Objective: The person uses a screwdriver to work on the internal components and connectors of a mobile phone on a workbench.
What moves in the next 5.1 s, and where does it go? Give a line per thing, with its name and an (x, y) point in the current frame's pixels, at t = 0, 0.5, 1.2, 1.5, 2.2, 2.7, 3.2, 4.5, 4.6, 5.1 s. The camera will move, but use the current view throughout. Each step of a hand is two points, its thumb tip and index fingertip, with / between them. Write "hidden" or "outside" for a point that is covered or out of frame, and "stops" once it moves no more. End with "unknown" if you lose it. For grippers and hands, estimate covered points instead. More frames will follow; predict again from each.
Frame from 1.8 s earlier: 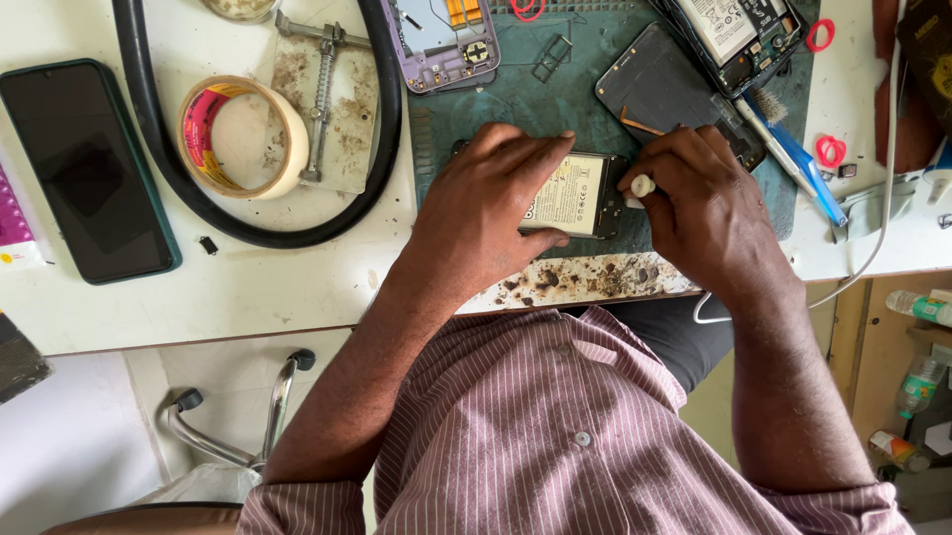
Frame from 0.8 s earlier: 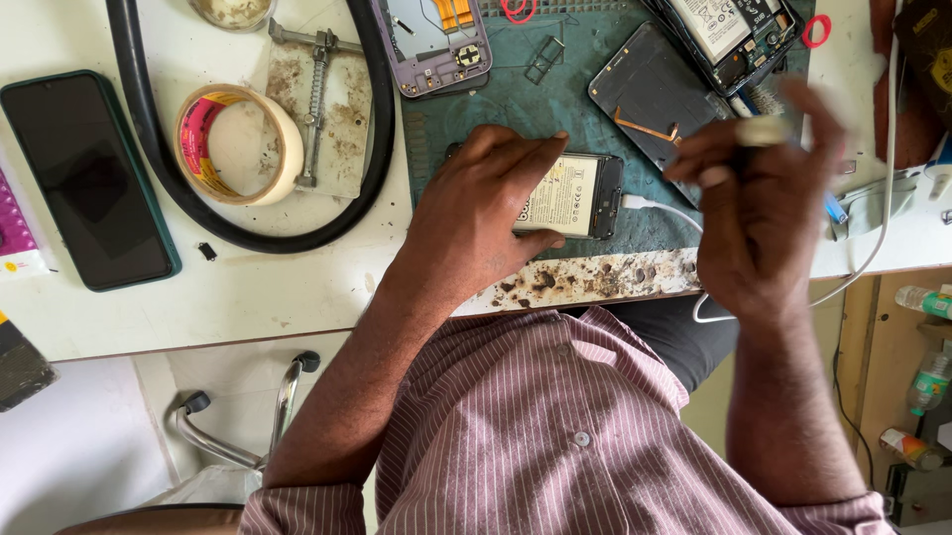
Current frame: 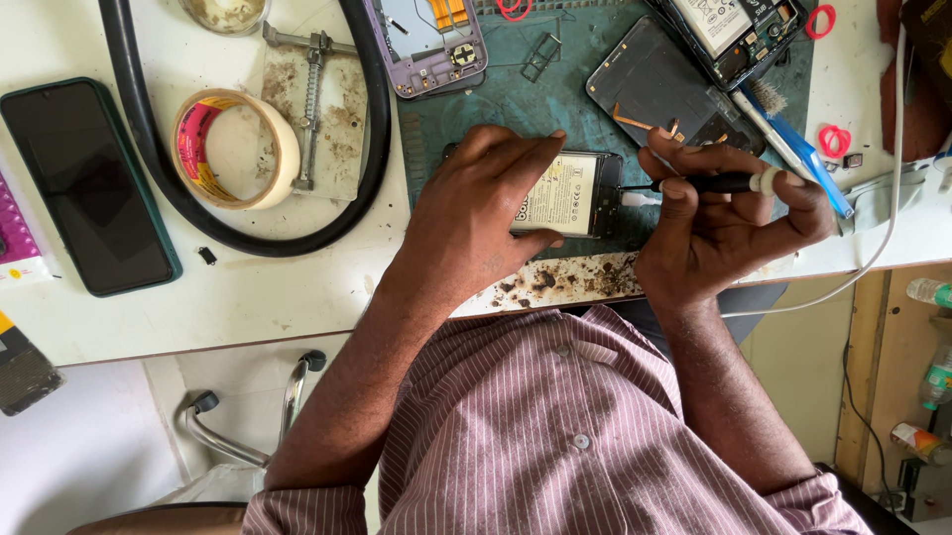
black and white precision screwdriver: (711, 183) (696, 195) (674, 188) (686, 190) (679, 185) (679, 183) (725, 167) (641, 241) (637, 243) (639, 251)
right hand: (687, 166)/(770, 174) (672, 181)/(742, 193) (653, 197)/(731, 183) (648, 198)/(736, 179) (643, 188)/(727, 172) (642, 190)/(740, 180) (687, 169)/(691, 159) (621, 241)/(621, 229) stops

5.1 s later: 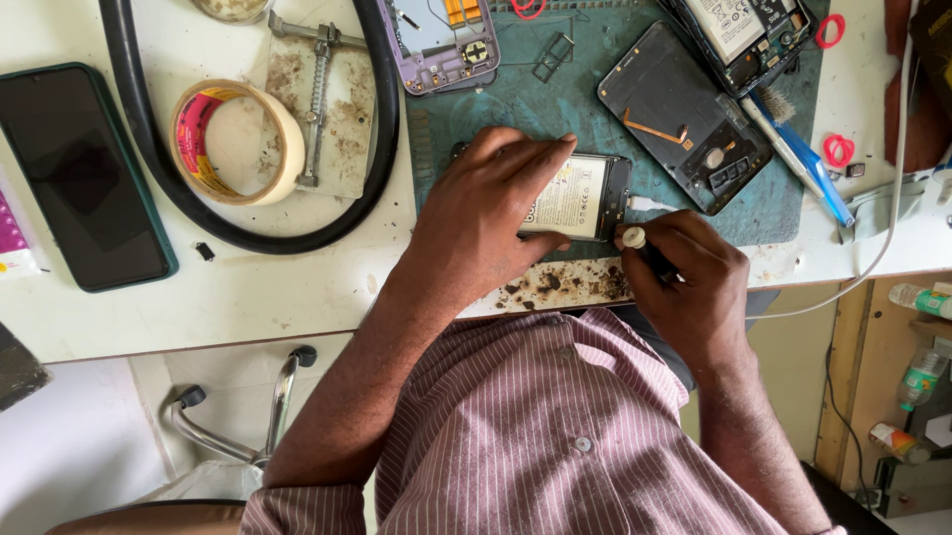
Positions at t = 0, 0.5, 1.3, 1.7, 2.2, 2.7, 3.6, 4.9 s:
black and white precision screwdriver: (649, 253) (737, 233) (716, 231) (673, 253) (679, 238) (675, 240) (872, 148) (877, 147)
right hand: (629, 245)/(629, 229) (732, 232)/(822, 237) (706, 229)/(776, 226) (659, 257)/(719, 260) (664, 246)/(735, 239) (650, 243)/(722, 241) (767, 178)/(807, 158) (846, 143)/(827, 153)

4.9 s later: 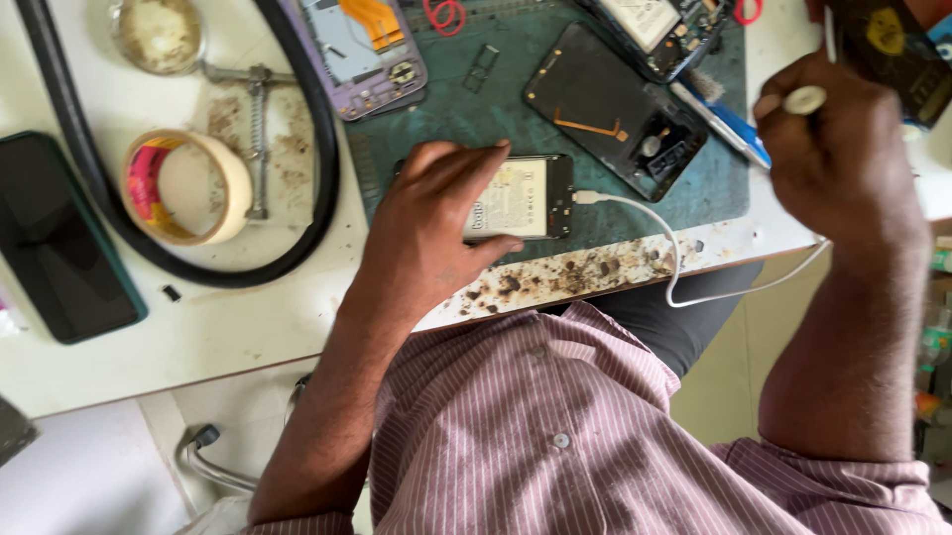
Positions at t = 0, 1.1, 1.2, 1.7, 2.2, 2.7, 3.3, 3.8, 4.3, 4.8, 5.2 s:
black and white precision screwdriver: (809, 107) (807, 149) (805, 143) (705, 175) (634, 168) (585, 185) (604, 201) (627, 221) (731, 199) (715, 205) (688, 179)
blue toothbrush: (739, 131) (771, 126) (776, 111) (773, 122) stops
left hand: (518, 253)/(500, 149) (511, 243)/(501, 138) (512, 244)/(503, 139) (515, 246)/(506, 141) (522, 245)/(511, 142) (516, 250)/(499, 148) (538, 220)/(537, 198) (553, 224)/(557, 223) (552, 216)/(566, 217) (551, 213)/(567, 219) (566, 225)/(578, 218)
right hand: (780, 107)/(764, 119) (761, 146)/(780, 112) (777, 129)/(786, 102) (667, 172)/(666, 150) (632, 180)/(640, 157) (585, 196)/(588, 178) (569, 190)/(561, 188) (578, 214)/(572, 196) (731, 185)/(844, 173) (706, 197)/(829, 186) (656, 182)/(794, 133)

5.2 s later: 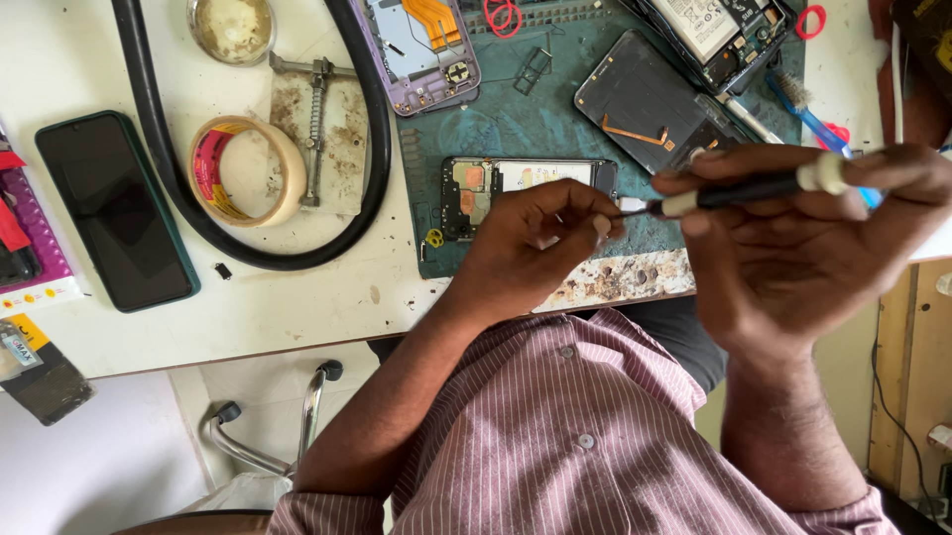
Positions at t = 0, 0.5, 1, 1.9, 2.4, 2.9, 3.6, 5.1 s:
black and white precision screwdriver: (736, 190) (656, 185) (638, 208) (656, 182) (651, 179) (645, 186) (853, 123) (905, 171)
black phone back cover: (665, 119) (665, 119) (665, 119) (665, 119) (665, 119) (665, 119) (665, 119) outside
silver craft knife: (763, 132) (763, 132) (763, 132) (763, 132) (763, 132) (763, 132) (763, 132) (833, 98)
left hand: (602, 229)/(614, 223) (582, 226)/(592, 193) (584, 230)/(592, 194) (469, 189)/(510, 128) (443, 182)/(480, 139) (517, 196)/(520, 159) (622, 268)/(600, 213) (465, 4)/outside
right hand: (701, 192)/(855, 151) (637, 197)/(708, 177) (614, 212)/(684, 211) (619, 192)/(692, 164) (623, 191)/(706, 162) (614, 198)/(698, 168) (802, 134)/(856, 104) (869, 156)/(867, 152)

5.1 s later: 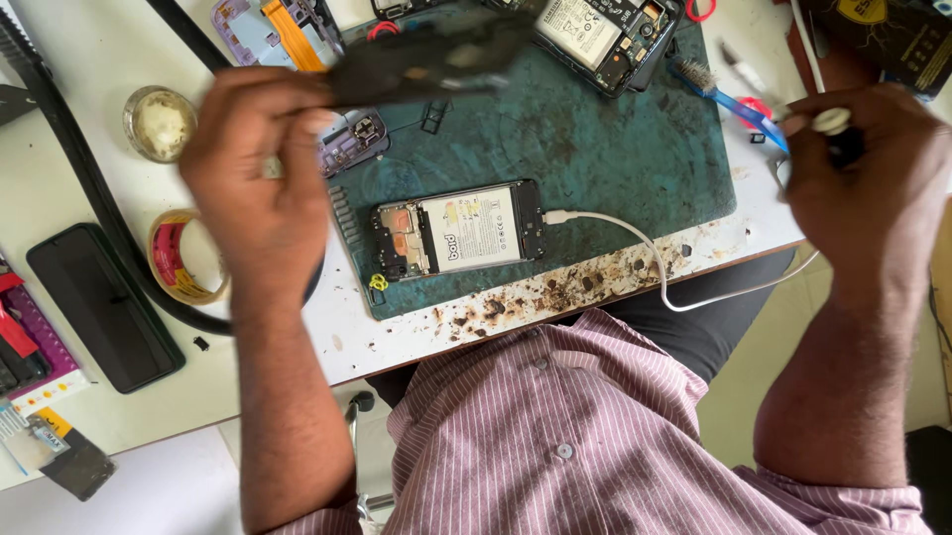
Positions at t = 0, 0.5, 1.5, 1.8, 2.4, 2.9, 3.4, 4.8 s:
black and white precision screwdriver: (842, 137) (828, 131) (788, 155) (731, 178) (770, 157) (709, 195) (715, 192) hidden
black phone back cover: (428, 59) (500, 140) (611, 153) (607, 146) (604, 176) (612, 165) stops
silver craft knife: (750, 74) (752, 83) (705, 113) (690, 123) (734, 99) (761, 137) stops
left hand: (316, 101)/(315, 98) (443, 175)/(444, 177) (537, 194)/(551, 184) (541, 189)/(536, 174) (543, 206)/(525, 195) (566, 217)/(555, 189) (493, 92)/(479, 63) (488, 72)/(461, 61)
right hand: (802, 127)/(798, 123) (797, 136)/(799, 122) (754, 141)/(757, 137) (704, 162)/(711, 153) (743, 142)/(752, 136) (666, 183)/(676, 165) (680, 171)/(691, 165) outside

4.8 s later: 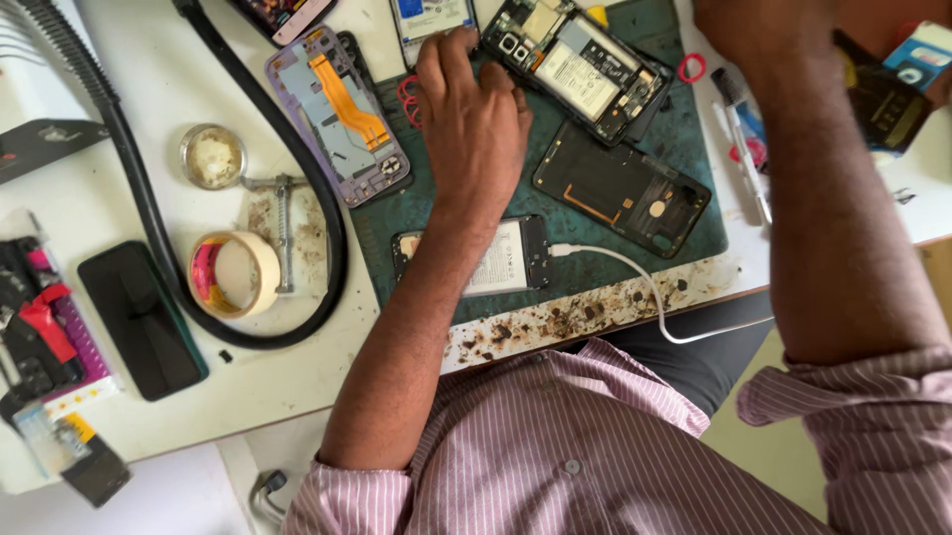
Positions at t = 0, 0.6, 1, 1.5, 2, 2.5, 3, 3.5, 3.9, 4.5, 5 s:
black and white precision screwdriver: hidden (726, 27) (620, 204) (613, 233) (611, 210) (662, 209) (642, 208) (606, 187) (612, 191) (586, 245) (579, 252)
left hand: (513, 101)/(491, 90) (519, 132)/(507, 129) (524, 179)/(515, 170) (554, 226)/(562, 219) (551, 227)/(563, 224) (541, 218)/(559, 224) (547, 223)/(563, 223) (554, 224)/(551, 213) (555, 236)/(549, 224) (550, 275)/(545, 256) (546, 278)/(547, 257)
right hand: (683, 13)/(693, 3) (701, 36)/(714, 26) (607, 208)/(610, 194) (583, 221)/(585, 213) (591, 219)/(586, 190) (660, 197)/(745, 200) (616, 205)/(747, 162) (594, 198)/(658, 162) (594, 200)/(659, 171) (582, 258)/(619, 236) (574, 268)/(609, 250)

